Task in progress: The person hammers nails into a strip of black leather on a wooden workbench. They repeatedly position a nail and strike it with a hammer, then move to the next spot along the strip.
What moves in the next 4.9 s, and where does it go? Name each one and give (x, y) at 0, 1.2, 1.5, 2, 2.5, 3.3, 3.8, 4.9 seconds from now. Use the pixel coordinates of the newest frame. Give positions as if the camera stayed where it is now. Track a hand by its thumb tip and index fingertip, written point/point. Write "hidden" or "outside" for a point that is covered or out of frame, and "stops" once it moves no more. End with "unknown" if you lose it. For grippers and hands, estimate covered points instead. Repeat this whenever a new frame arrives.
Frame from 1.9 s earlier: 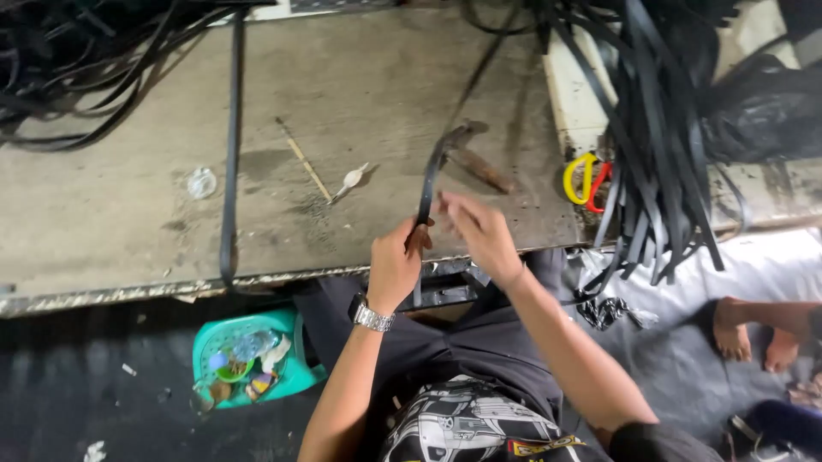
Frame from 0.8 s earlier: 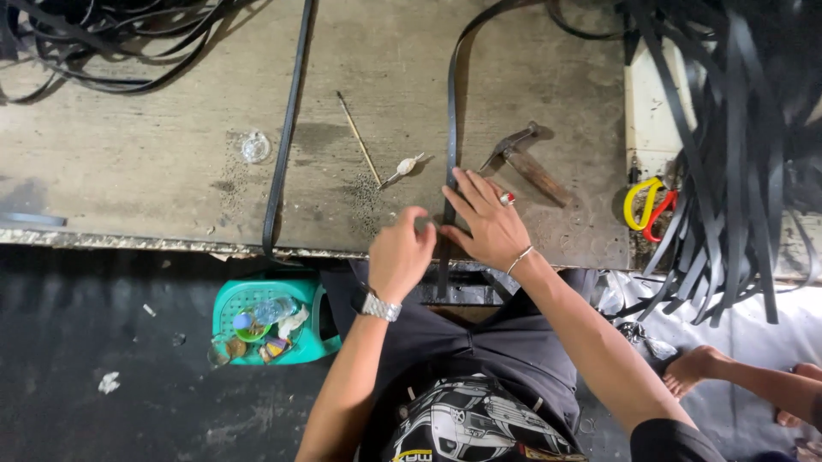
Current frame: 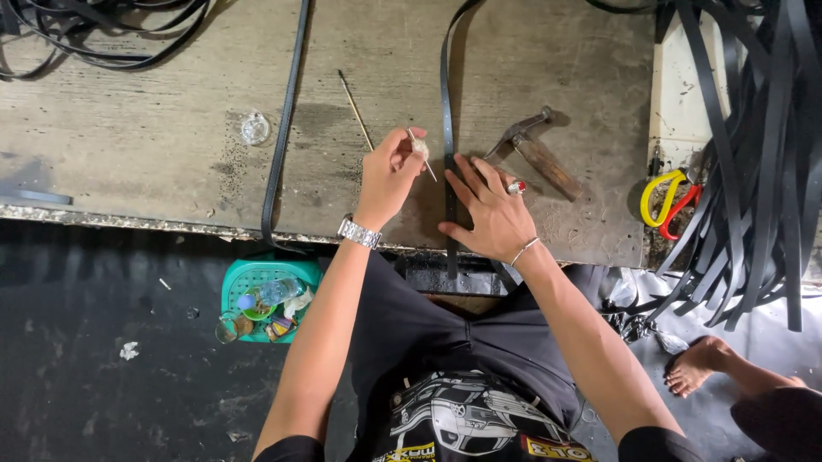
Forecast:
wooden-handled hammer: (536, 154) (536, 154) (536, 154) (536, 154) (536, 154) (540, 152) (498, 175) (553, 141)
nail-like punch with white wrapped grip: (419, 150) (432, 172) (435, 174) (437, 174) (442, 177) (450, 185) (449, 186) (429, 165)
left hand: (418, 156)/(422, 136) (439, 177)/(437, 165) (446, 181)/(442, 167) (447, 180)/(446, 166) (451, 183)/(449, 168) (458, 194)/(455, 174) (462, 197)/(455, 183) (436, 170)/(440, 163)
right hand: (437, 227)/(447, 172) (439, 213)/(448, 167) (439, 213)/(449, 168) (439, 212)/(448, 167) (439, 212)/(449, 167) (537, 170)/(559, 162) (504, 204)/(525, 204) (443, 211)/(447, 172)

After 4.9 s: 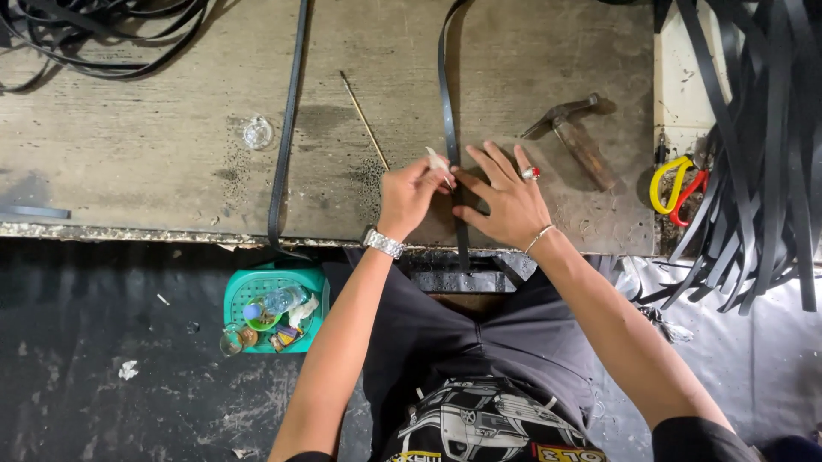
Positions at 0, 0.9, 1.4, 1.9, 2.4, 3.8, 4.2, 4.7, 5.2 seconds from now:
wooden-handled hammer: (575, 141) (575, 141) (575, 141) (575, 141) (536, 142) (581, 127) stops
nail-like punch with white wrapped grip: (438, 163) (441, 162) (444, 164) (456, 176) (458, 178) (416, 154) (438, 164) (442, 168) (452, 178)
left hand: (445, 168)/(449, 160) (447, 168)/(448, 157) (452, 170)/(452, 158) (468, 185)/(463, 166) (464, 187)/(462, 171) (416, 155)/(427, 152) (448, 170)/(449, 159) (450, 172)/(450, 160) (461, 183)/(461, 171)
right hand: (453, 210)/(455, 170) (451, 214)/(455, 168) (450, 214)/(456, 169) (539, 152)/(563, 121) (537, 169)/(555, 163) (451, 206)/(453, 160) (449, 219)/(455, 171) (448, 219)/(454, 171) (529, 157)/(544, 129)

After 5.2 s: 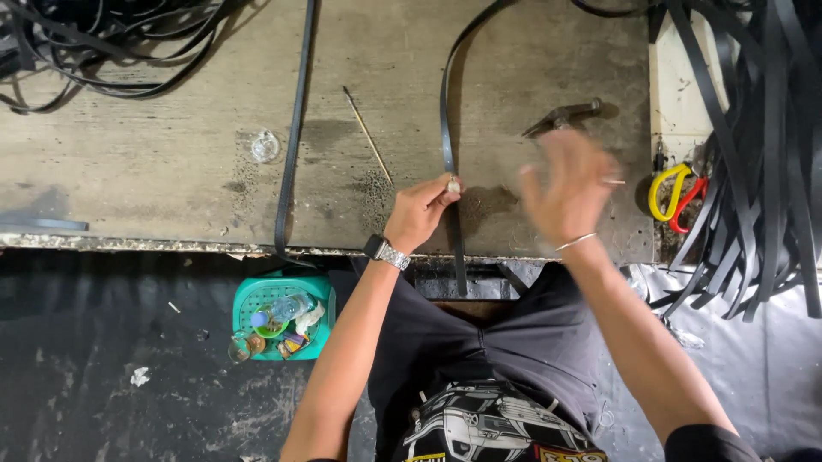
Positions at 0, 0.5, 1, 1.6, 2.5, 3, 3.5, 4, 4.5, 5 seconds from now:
wooden-handled hammer: (568, 128) (527, 159) (483, 194) (572, 148) stops
nail-like punch with white wrapped grip: (452, 187) (457, 188) (461, 192) (453, 188) (438, 174) (439, 174) (441, 175) (442, 176) (449, 181) (454, 184)
left hand: (461, 193)/(461, 180) (463, 196)/(460, 181) (467, 199)/(461, 196) (463, 195)/(460, 179) (443, 176)/(446, 166) (445, 178)/(448, 167) (447, 178)/(450, 167) (448, 178)/(451, 168) (452, 186)/(450, 175) (458, 190)/(456, 179)
right hand: (527, 167)/(542, 140) (525, 179)/(545, 173) (492, 217)/(516, 213) (517, 185)/(525, 156) (446, 227)/(454, 183) (446, 226)/(454, 182) (447, 226)/(454, 183) (448, 226)/(454, 183) (456, 216)/(463, 175) (568, 162)/(589, 160)

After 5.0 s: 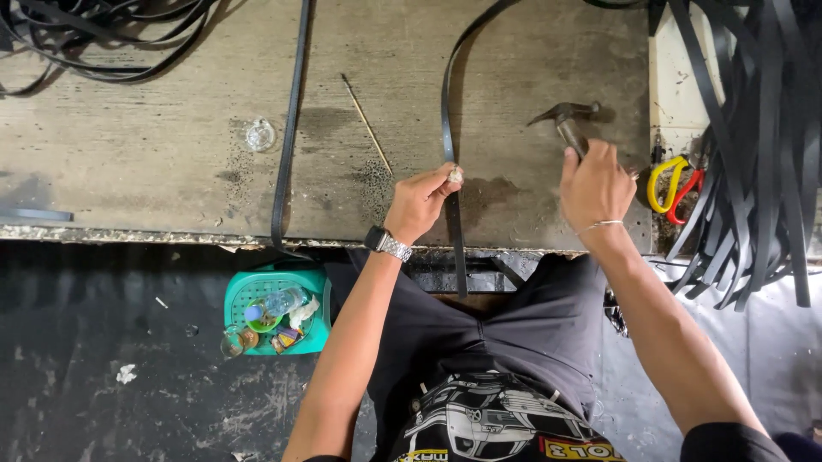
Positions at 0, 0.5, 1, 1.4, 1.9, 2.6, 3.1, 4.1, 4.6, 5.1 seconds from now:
wooden-handled hammer: (572, 137) (493, 174) (529, 148) (562, 150) (562, 150) (562, 150) (562, 150) (479, 165) (553, 128) (573, 139)
nail-like punch with white wrapped grip: (455, 176) (455, 178) (455, 178) (452, 177) (417, 159) (435, 165) (444, 170) stops
left hand: (459, 182)/(456, 170) (459, 184)/(458, 173) (463, 184)/(461, 170) (461, 182)/(457, 166) (419, 159)/(426, 152) (439, 166)/(442, 157) (450, 175)/(451, 165) (458, 185)/(455, 173) stops
right hand: (567, 155)/(588, 153) (498, 200)/(513, 183) (529, 178)/(543, 165) (518, 182)/(528, 157) (450, 215)/(453, 174) (450, 217)/(452, 179) (449, 214)/(457, 171) (485, 187)/(497, 167) (549, 145)/(570, 127) (462, 201)/(456, 160)

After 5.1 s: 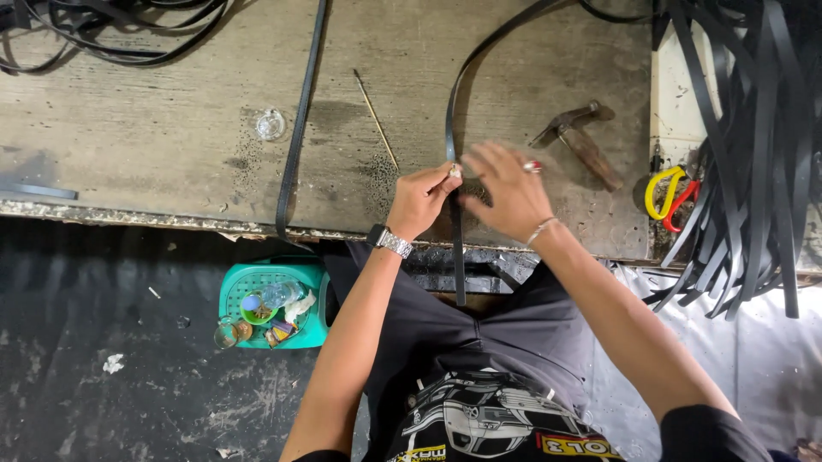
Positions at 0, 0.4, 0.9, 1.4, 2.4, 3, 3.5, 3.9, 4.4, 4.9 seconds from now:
wooden-handled hammer: (581, 145) (581, 145) (581, 145) (581, 145) (490, 161) (579, 136) stops
nail-like punch with white wrapped grip: (455, 171) (433, 161) (438, 161) (452, 171) (455, 178) (453, 172) (426, 159) (435, 163) stops
left hand: (461, 178)/(460, 172) (438, 163)/(444, 159) (441, 165)/(445, 156) (460, 177)/(458, 163) (458, 182)/(456, 166) (456, 179)/(457, 168) (430, 160)/(435, 153) (439, 164)/(443, 156) (448, 169)/(448, 159) (441, 168)/(443, 158)
right hand: (468, 199)/(463, 158) (451, 216)/(457, 179) (449, 216)/(456, 179) (556, 157)/(584, 127) (492, 189)/(508, 183) (515, 172)/(522, 141) (445, 219)/(448, 176) (445, 219)/(449, 177) (444, 219)/(453, 179) (447, 219)/(455, 180)

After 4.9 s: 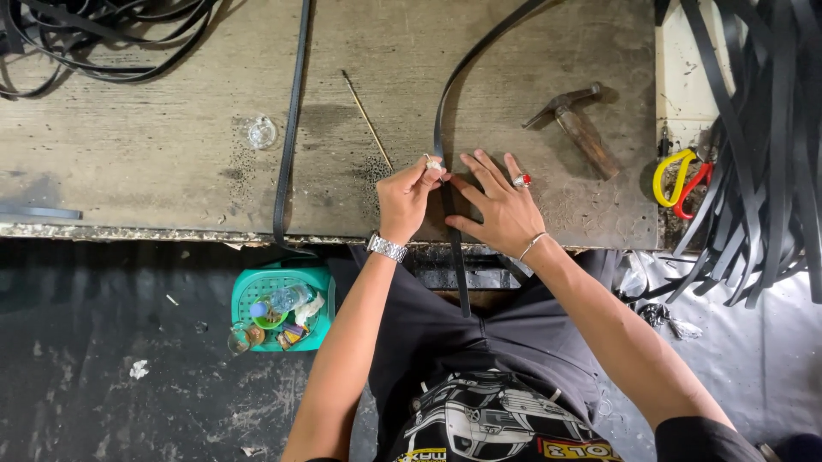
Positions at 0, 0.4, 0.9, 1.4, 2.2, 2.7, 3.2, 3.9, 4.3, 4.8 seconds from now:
wooden-handled hammer: (578, 130) (578, 130) (578, 130) (537, 132) (511, 130) (583, 123) (583, 123) (583, 123) (583, 123) (555, 117)
nail-like punch with white wrapped grip: (434, 163) (434, 163) (445, 171) (447, 171) (448, 172) (445, 172) (415, 160) (427, 162) (436, 171) (442, 178)
left hand: (435, 168)/(437, 158) (434, 167)/(436, 156) (451, 176)/(449, 163) (451, 180)/(446, 163) (450, 180)/(448, 165) (449, 177)/(449, 164) (414, 161)/(422, 153) (429, 165)/(430, 155) (442, 177)/(440, 166) (444, 185)/(440, 170)
right hand: (444, 221)/(451, 180) (444, 221)/(449, 179) (529, 163)/(539, 141) (539, 159)/(560, 157) (523, 171)/(546, 171) (515, 165)/(524, 137) (444, 216)/(446, 180) (443, 219)/(444, 182) (499, 166)/(510, 142) (551, 144)/(564, 161)

